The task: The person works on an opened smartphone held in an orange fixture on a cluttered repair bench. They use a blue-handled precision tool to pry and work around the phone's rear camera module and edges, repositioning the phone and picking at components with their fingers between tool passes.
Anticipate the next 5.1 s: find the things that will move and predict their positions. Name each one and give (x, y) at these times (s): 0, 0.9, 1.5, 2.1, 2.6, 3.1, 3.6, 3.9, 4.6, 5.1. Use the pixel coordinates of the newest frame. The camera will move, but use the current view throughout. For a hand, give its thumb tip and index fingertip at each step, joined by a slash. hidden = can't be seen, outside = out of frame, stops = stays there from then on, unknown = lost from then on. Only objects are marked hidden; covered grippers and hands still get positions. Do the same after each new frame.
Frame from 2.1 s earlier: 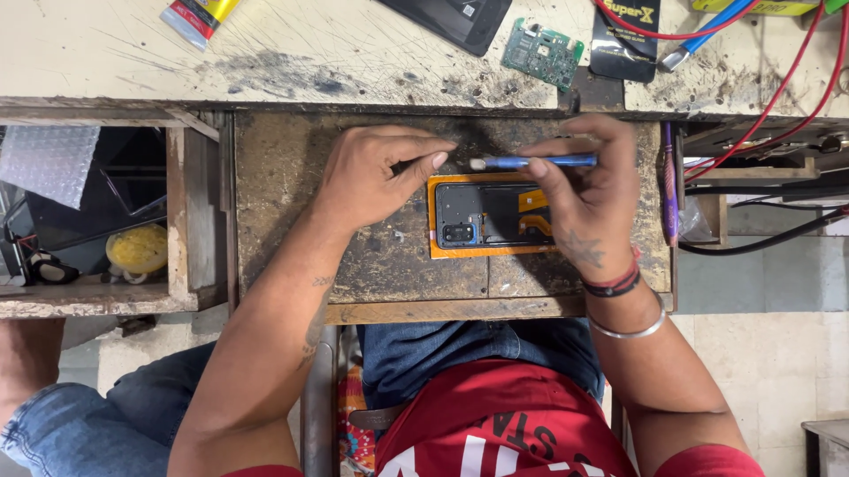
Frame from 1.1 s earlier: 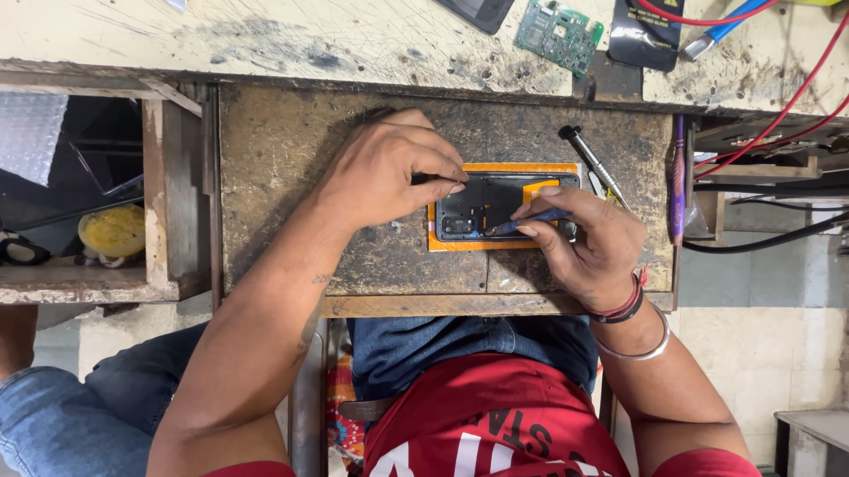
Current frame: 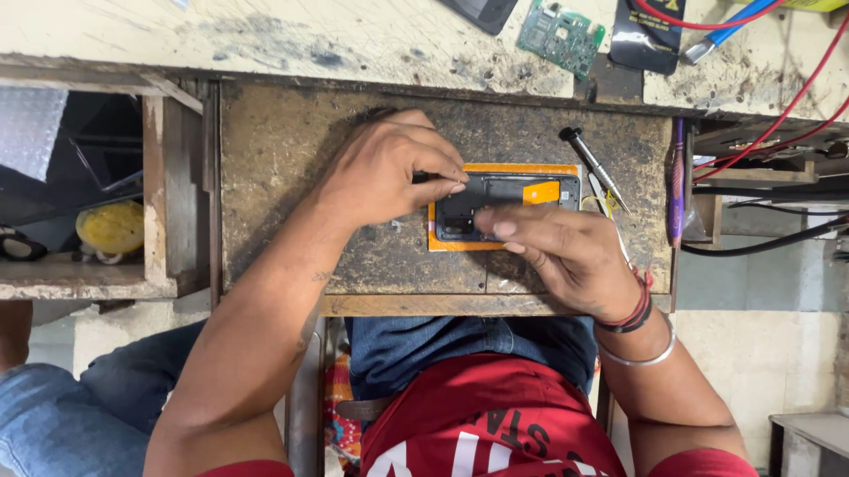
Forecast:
blue-handled precision screwdriver: (499, 228) (500, 224) (509, 225) (504, 224) (539, 186) (534, 188) (535, 190) (535, 192) (522, 199) (489, 207)
left hand: (456, 192)/(461, 177) (455, 193)/(460, 181) (453, 191)/(461, 179) (457, 189)/(464, 177) (461, 192)/(460, 181) (461, 196)/(460, 183) (464, 194)/(463, 182) (465, 198)/(465, 180) (463, 192)/(470, 163) (458, 190)/(470, 163)
right hand: (509, 249)/(505, 229) (495, 240)/(499, 210) (495, 232)/(507, 203) (493, 241)/(501, 198) (524, 191)/(579, 172) (520, 192)/(569, 179) (519, 194)/(567, 182) (517, 194)/(566, 184) (498, 202)/(547, 159) (480, 217)/(485, 178)

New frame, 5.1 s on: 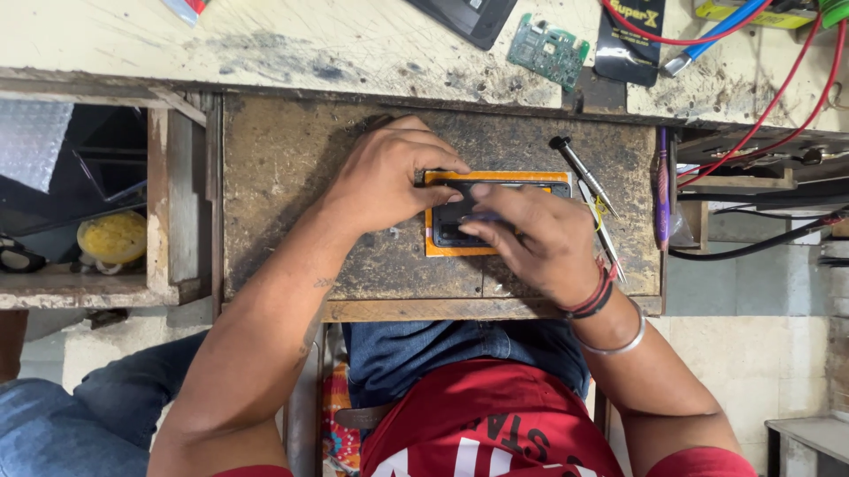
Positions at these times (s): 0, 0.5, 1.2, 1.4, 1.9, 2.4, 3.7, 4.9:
blue-handled precision screwdriver: (483, 216) (488, 205) (491, 202) (486, 202) (490, 200) (485, 204) (423, 140) (505, 144)
left hand: (452, 200)/(463, 174) (455, 198)/(464, 175) (455, 198)/(464, 173) (455, 199)/(464, 171) (456, 199)/(464, 172) (455, 198)/(464, 173) (316, 61)/(323, 58) (435, 162)/(434, 146)
right hand: (474, 226)/(478, 188) (476, 213)/(487, 177) (470, 213)/(490, 172) (472, 214)/(483, 176) (473, 215)/(490, 174) (467, 223)/(478, 175) (417, 147)/(425, 137) (512, 138)/(525, 129)

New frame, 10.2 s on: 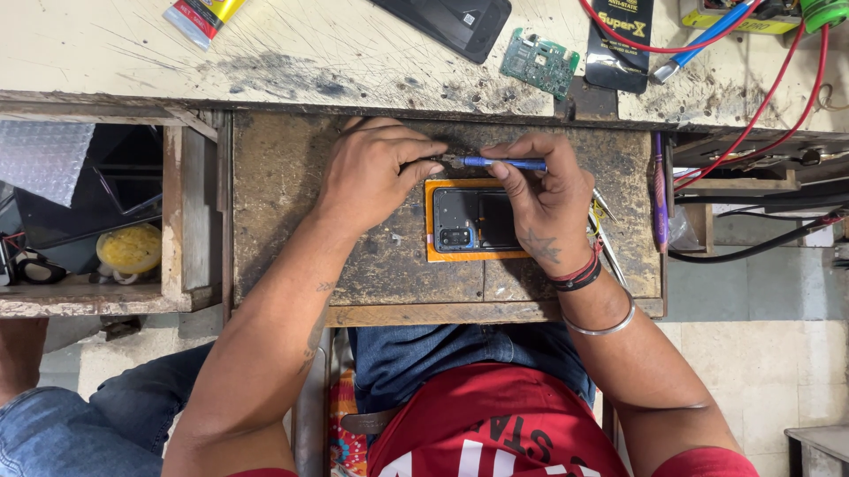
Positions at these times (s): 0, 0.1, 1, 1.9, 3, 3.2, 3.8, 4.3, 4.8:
blue-handled precision screwdriver: (494, 163) (497, 163) (480, 205) (471, 209) (458, 211) (462, 205) (450, 214) (505, 173) (512, 159)
left hand: (440, 173)/(441, 149) (442, 178)/(444, 136) (456, 207)/(454, 166) (452, 199)/(453, 162) (449, 201)/(453, 164) (447, 198)/(452, 163) (439, 192)/(452, 164) (451, 200)/(457, 167) (457, 196)/(455, 176)
right hand: (494, 163)/(513, 150) (499, 162)/(519, 149) (471, 204)/(492, 168) (451, 223)/(465, 183) (452, 224)/(451, 191) (448, 223)/(458, 185) (443, 230)/(437, 193) (486, 177)/(532, 129) (500, 161)/(545, 130)

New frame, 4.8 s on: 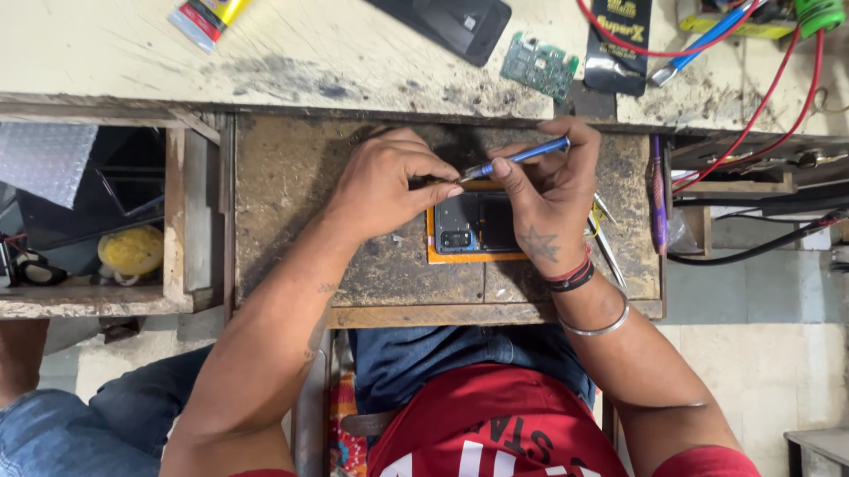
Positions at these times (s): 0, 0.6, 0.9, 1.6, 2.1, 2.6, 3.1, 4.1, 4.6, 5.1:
blue-handled precision screwdriver: (512, 159) (513, 164) (518, 165) (479, 225) (465, 233) (449, 241) (460, 229) (451, 238) (495, 167) (423, 146)
left hand: (457, 196)/(455, 176) (452, 194)/(447, 178) (458, 201)/(459, 163) (456, 213)/(456, 166) (457, 213)/(458, 165) (457, 213)/(456, 165) (453, 208)/(456, 163) (455, 210)/(455, 167) (361, 101)/(364, 124) (306, 90)/(320, 114)
right hand: (499, 161)/(544, 130) (497, 166)/(543, 139) (503, 167)/(552, 143) (467, 235)/(479, 192) (469, 253)/(456, 244) (451, 251)/(445, 227) (451, 248)/(453, 206) (447, 257)/(441, 219) (486, 167)/(523, 162) (421, 150)/(424, 140)

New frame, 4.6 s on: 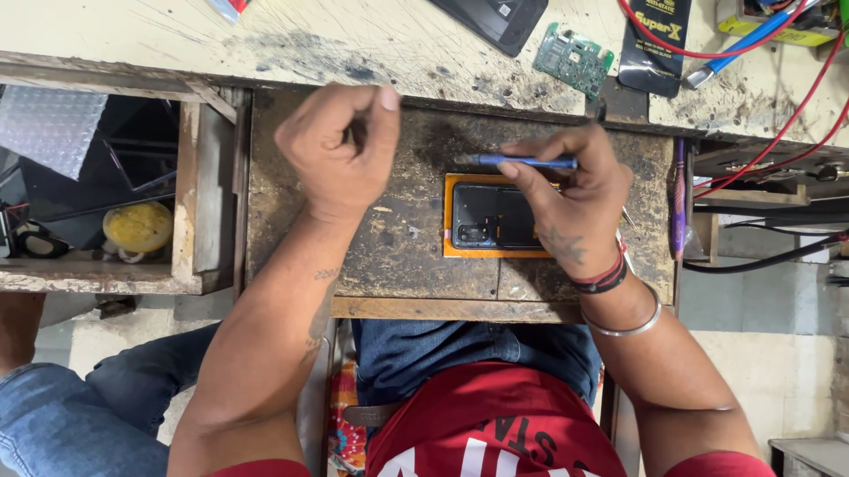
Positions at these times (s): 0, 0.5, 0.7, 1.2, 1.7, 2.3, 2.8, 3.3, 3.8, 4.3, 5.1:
blue-handled precision screwdriver: (517, 162) (444, 136) (434, 132) (509, 142) (528, 156) (530, 155) (522, 165) (526, 162) (632, 188) (639, 219) (617, 223)
left hand: (385, 85)/(385, 109) (331, 70)/(342, 97) (334, 70)/(347, 97) (439, 122)/(434, 127) (464, 183)/(467, 156) (460, 170)/(456, 159) (455, 170)/(456, 158) (449, 170)/(455, 157) (464, 188)/(474, 179) (464, 210)/(471, 198) (466, 211)/(469, 199)
right hand: (507, 161)/(547, 158) (442, 140)/(446, 129) (429, 137)/(431, 127) (514, 141)/(524, 124) (542, 147)/(554, 131) (543, 147)/(553, 133) (531, 158)/(544, 150) (535, 157)/(549, 146) (630, 182)/(688, 160) (638, 213)/(687, 199) (616, 218)/(654, 201)

